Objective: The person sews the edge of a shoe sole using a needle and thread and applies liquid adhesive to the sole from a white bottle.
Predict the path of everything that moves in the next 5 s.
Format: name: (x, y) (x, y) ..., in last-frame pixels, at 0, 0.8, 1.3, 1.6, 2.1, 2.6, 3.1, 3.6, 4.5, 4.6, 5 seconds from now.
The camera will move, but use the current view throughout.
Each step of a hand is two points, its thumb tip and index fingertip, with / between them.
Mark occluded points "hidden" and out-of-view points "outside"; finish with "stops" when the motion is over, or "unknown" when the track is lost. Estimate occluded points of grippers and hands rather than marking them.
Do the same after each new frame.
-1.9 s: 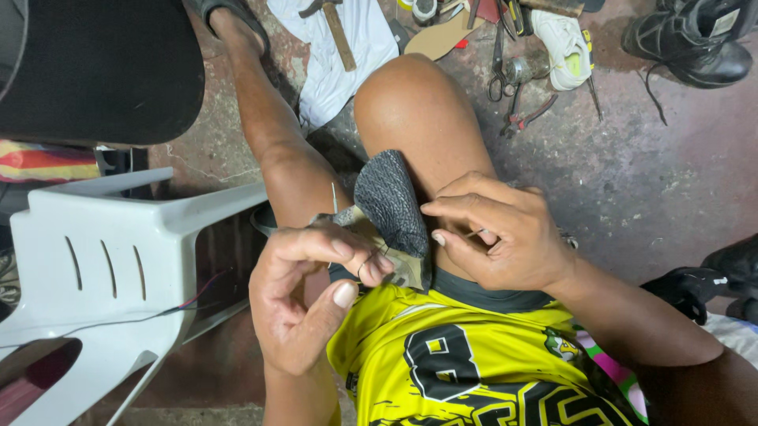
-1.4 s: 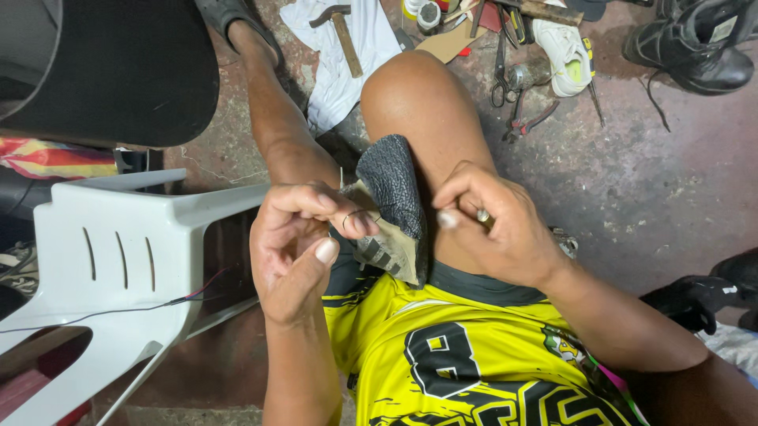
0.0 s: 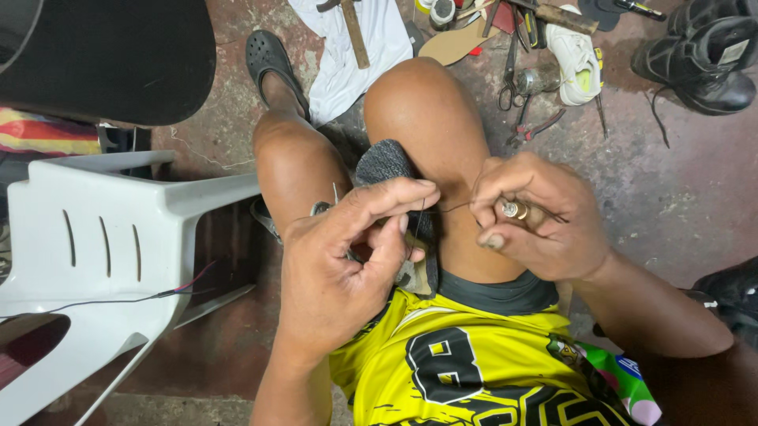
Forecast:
wooden-handled stitching awl: (513, 211) (474, 198) (449, 192) (442, 205) (488, 97) (469, 223) (484, 195) (482, 171) (458, 174) (453, 177) (496, 177)
black sewing thread: (450, 208) (444, 236) (433, 245) (427, 246) (431, 242) (409, 132) (359, 212) (325, 267) (308, 221) (310, 220) (453, 178)
left hand: (397, 216)/(417, 186) (451, 242)/(415, 144) (443, 249)/(383, 158) (442, 253)/(398, 173) (438, 241)/(363, 159) (339, 244)/(308, 218) (381, 257)/(386, 238) (330, 237)/(315, 280) (372, 224)/(370, 212) (368, 221)/(368, 213) (356, 220)/(362, 218)
right hand: (480, 224)/(485, 203) (445, 207)/(444, 207) (420, 226)/(399, 209) (419, 241)/(393, 227) (495, 98)/(482, 87) (466, 225)/(446, 191) (421, 238)/(418, 165) (426, 213)/(424, 153) (408, 215)/(403, 149) (407, 222)/(401, 143) (474, 218)/(436, 115)

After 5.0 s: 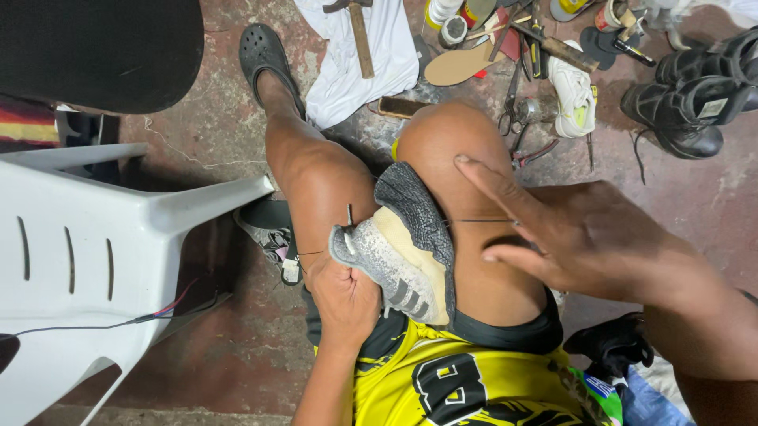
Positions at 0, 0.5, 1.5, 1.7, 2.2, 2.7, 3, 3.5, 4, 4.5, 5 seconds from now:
gray knit sneaker with black sole: (400, 246) (393, 249) (471, 273) (472, 275) (475, 284) (436, 258) (446, 263) (432, 252) (423, 236) (413, 244) (418, 244)
wooden-handled stitching awl: (521, 227) (530, 228) (550, 231) (549, 221) (473, 184) (575, 204) (564, 236) (532, 212) (523, 201) (504, 183) (551, 204)
black sewing thread: (471, 220) (305, 253) (428, 231) (456, 226) (432, 262) (528, 256) (535, 263) (498, 258) (451, 211) (433, 228) (463, 241)
left hand: (363, 254)/(368, 251) (361, 255)/(364, 259) (463, 306)/(449, 317) (455, 301)/(444, 316) (451, 299)/(439, 318) (409, 273)/(398, 294) (408, 276)/(415, 252) (404, 267)/(398, 264) (409, 280)/(374, 288) (396, 269)/(390, 280) (447, 265)/(432, 247)
right hand: (492, 263)/(464, 160) (439, 224)/(432, 210) (511, 243)/(504, 233) (511, 239)/(513, 231) (445, 208)/(452, 199) (530, 222)/(529, 222) (526, 251)/(530, 240) (530, 206)/(526, 229) (496, 213)/(504, 226) (482, 187)/(489, 204) (572, 172)/(539, 190)

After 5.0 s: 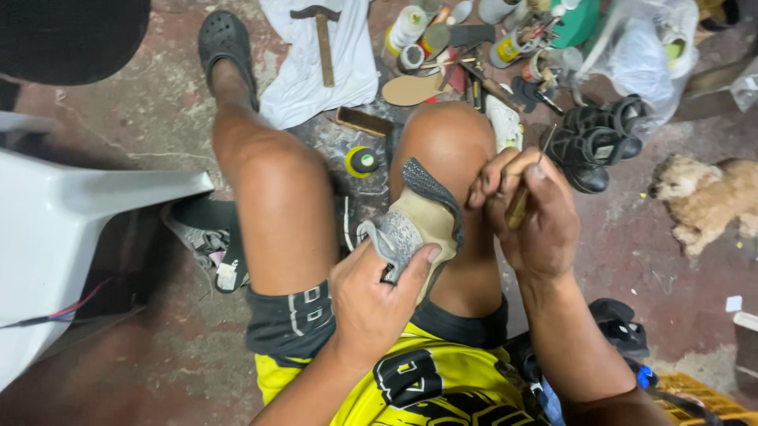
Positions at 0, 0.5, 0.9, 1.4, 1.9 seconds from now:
gray knit sneaker with black sole: (415, 225) (435, 225) (405, 232) (407, 225) (421, 223)
wooden-handled stitching awl: (520, 199) (525, 224) (510, 258) (510, 260) (507, 245)
black sewing thread: (474, 211) (506, 256) (508, 274) stops
left hand: (433, 251)/(418, 234) (446, 256)/(431, 241) (410, 252)/(407, 237) (414, 252)/(409, 230) (440, 254)/(425, 237)
right hand: (539, 172)/(510, 188) (533, 224)/(517, 205) (481, 256)/(464, 236) (479, 254)/(463, 234) (514, 253)/(491, 227)

